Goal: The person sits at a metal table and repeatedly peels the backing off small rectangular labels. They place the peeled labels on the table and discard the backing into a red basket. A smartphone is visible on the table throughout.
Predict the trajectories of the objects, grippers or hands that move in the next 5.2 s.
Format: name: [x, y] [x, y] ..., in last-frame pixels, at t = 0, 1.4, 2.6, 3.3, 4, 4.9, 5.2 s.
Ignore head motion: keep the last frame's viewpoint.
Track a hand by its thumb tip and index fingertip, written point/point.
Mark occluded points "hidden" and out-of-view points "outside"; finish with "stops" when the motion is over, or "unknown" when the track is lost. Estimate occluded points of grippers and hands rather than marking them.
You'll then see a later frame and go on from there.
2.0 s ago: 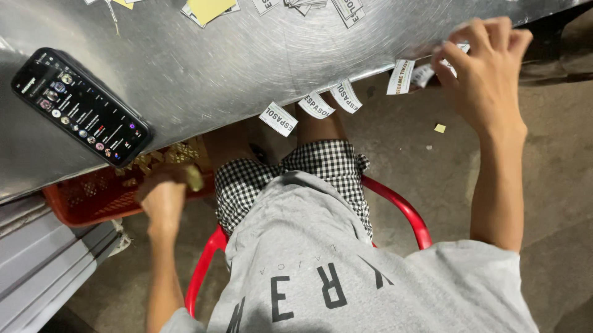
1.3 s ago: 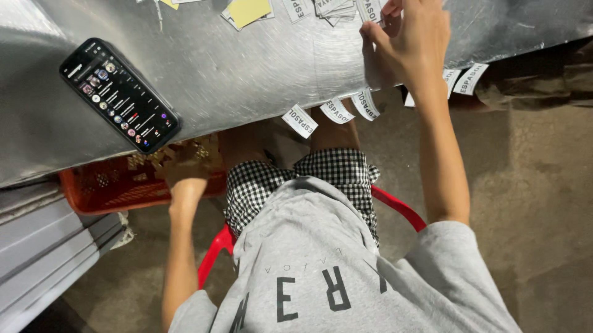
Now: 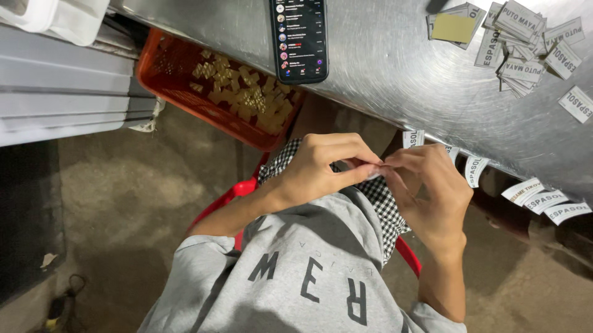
white ESPASOL label: [374, 172] [393, 150] [410, 130] [410, 153] [409, 155] [406, 202] [509, 206]
left hand: [374, 172]/[378, 162] [392, 142]/[391, 132] [406, 126]/[411, 115] [414, 145]/[422, 133] [413, 148]/[420, 137] [418, 185]/[415, 179] [371, 172]/[366, 166]
right hand: [383, 167]/[395, 160] [406, 149]/[426, 142] [483, 105]/[504, 98] [426, 138]/[438, 135] [422, 141]/[437, 134] [415, 193]/[424, 196] [551, 237]/[559, 231]

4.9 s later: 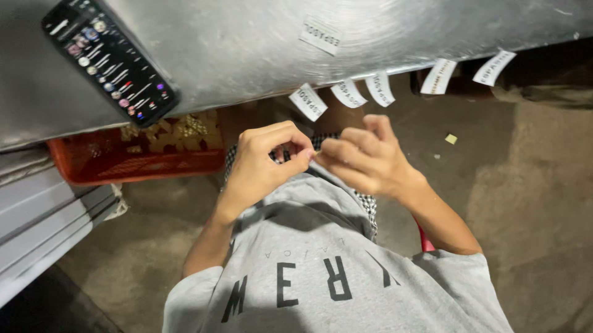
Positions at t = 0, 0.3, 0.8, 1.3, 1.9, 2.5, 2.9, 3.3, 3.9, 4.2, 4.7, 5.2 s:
white ESPASOL label: [322, 168] [426, 111] [495, 66] [495, 66] [495, 66] [495, 66] [495, 66] [495, 66] [495, 66] hidden hidden hidden
white ESPASOL label: [320, 37] [320, 37] [320, 37] [320, 37] [237, 75] [246, 138] [247, 146] [247, 148] [251, 149] [253, 152] stops
left hand: [311, 152]/[306, 147] [285, 155]/[278, 152] [160, 136]/[150, 144] [233, 144]/[225, 129] [246, 112]/[250, 103] [241, 136]/[235, 130] [239, 143]/[236, 139] [242, 146]/[238, 143] [242, 147]/[237, 136] [245, 148]/[239, 139] stops
right hand: [319, 158]/[324, 158] [472, 121]/[473, 113] [532, 54]/[532, 48] [402, 31]/[406, 2] [251, 85]/[254, 70] [243, 121]/[235, 117] [247, 135]/[234, 126] [248, 142]/[237, 128] [256, 140]/[245, 130] [258, 140]/[247, 129] stops

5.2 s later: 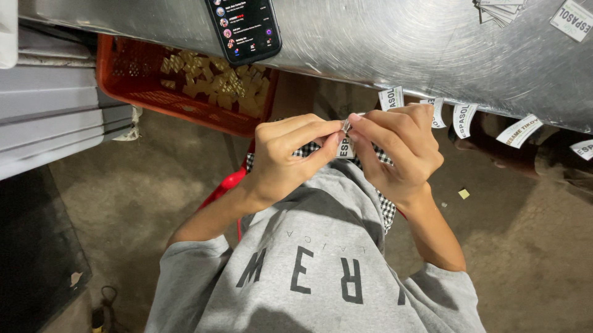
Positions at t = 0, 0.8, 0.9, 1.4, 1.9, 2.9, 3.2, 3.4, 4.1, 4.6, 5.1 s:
white ESPASOL label: [346, 142] [346, 145] [347, 145] [347, 147] [349, 151] [345, 159] [345, 163] [339, 168] [538, 165] [545, 163] [576, 156]
white ESPASOL label: [573, 19] [573, 19] [573, 19] [573, 19] [573, 19] [573, 19] [573, 19] [573, 19] [573, 19] [573, 19] [564, 42]
left hand: [338, 134]/[341, 123] [339, 137]/[345, 122] [339, 136]/[344, 121] [340, 138]/[348, 121] [341, 140]/[350, 125] [336, 146]/[342, 134] [340, 145]/[344, 140] [341, 150]/[338, 146] [216, 92]/[201, 92] [241, 110]/[230, 108] [277, 137]/[259, 129]
right hand: [350, 129]/[354, 117] [347, 131]/[353, 124] [347, 132]/[356, 127] [351, 132]/[354, 127] [352, 139]/[357, 134] [353, 147]/[359, 139] [359, 156]/[357, 146] [350, 165]/[354, 161] [557, 174]/[564, 175] [545, 154]/[557, 154] [535, 72]/[565, 26]

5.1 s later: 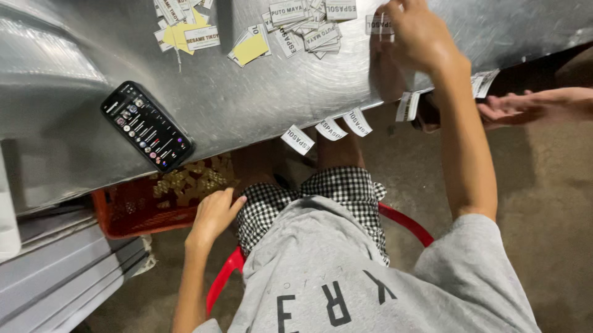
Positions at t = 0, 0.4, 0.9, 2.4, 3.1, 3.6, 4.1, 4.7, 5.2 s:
white ESPASOL label: [380, 25] [369, 37] [294, 109] [252, 175] [248, 178] [229, 196] [237, 199] [245, 193] [246, 192]
left hand: [243, 198]/[228, 200] [259, 208]/[251, 191] [282, 150]/[276, 119] [273, 162]/[270, 158] [281, 180]/[272, 169] [269, 181]/[256, 173] [269, 179]/[262, 170] [268, 176]/[267, 169] [267, 174]/[266, 168]
right hand: [395, 45]/[386, 8] [379, 53]/[379, 24] [316, 101]/[323, 101] [284, 158]/[275, 152] [289, 174]/[288, 161] [283, 171]/[278, 162] [289, 167]/[286, 166] [285, 170]/[276, 166] [279, 182]/[272, 169]

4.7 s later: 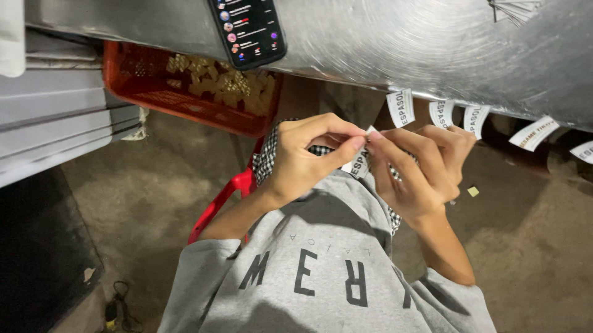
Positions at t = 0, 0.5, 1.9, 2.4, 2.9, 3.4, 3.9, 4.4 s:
white ESPASOL label: [359, 157] [358, 157] [367, 158] [363, 162] [356, 167] [351, 195] [349, 193] [381, 193]
left hand: [358, 141]/[360, 132] [358, 138]/[359, 130] [365, 143]/[372, 130] [367, 141]/[372, 129] [361, 151]/[360, 143] [313, 156]/[326, 140] [347, 164]/[348, 160] [372, 168]/[375, 166]
right hand: [373, 142]/[375, 135] [361, 153]/[368, 136] [373, 146]/[379, 137] [371, 147]/[378, 142] [360, 170]/[361, 161] [385, 199]/[390, 188] [362, 211]/[365, 199] [383, 208]/[398, 190]

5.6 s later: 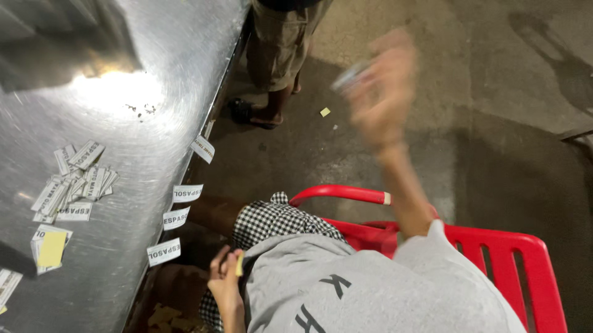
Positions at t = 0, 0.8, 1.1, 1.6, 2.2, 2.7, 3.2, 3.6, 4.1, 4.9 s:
white ESPASOL label: [350, 78] [252, 84] [237, 85] [232, 92] [165, 133] [165, 133] [165, 133] [165, 133] [165, 133] hidden
yellow backing paper: [239, 265] [248, 252] [250, 252] [244, 236] [153, 235] [190, 311] hidden hidden hidden hidden
white ESPASOL label: [87, 154] [87, 154] [87, 154] [87, 154] hidden hidden [74, 115] [79, 158] [128, 268] [136, 297]
left hand: [232, 254]/[227, 246] [240, 244]/[246, 243] [242, 244]/[248, 241] [236, 231]/[242, 236] [137, 233]/[144, 223] [178, 308]/[178, 313] [193, 297]/[194, 297] [183, 299]/[171, 280] [124, 275]/[119, 271] [135, 291]/[119, 289]
right hand: [356, 90]/[365, 85] [247, 73]/[256, 73] [228, 72]/[238, 74] [219, 75]/[234, 78] [163, 211]/[145, 206] [169, 158]/[174, 154] [71, 125]/[73, 105] [89, 170]/[70, 150] [141, 259]/[118, 254] [143, 277]/[118, 288]

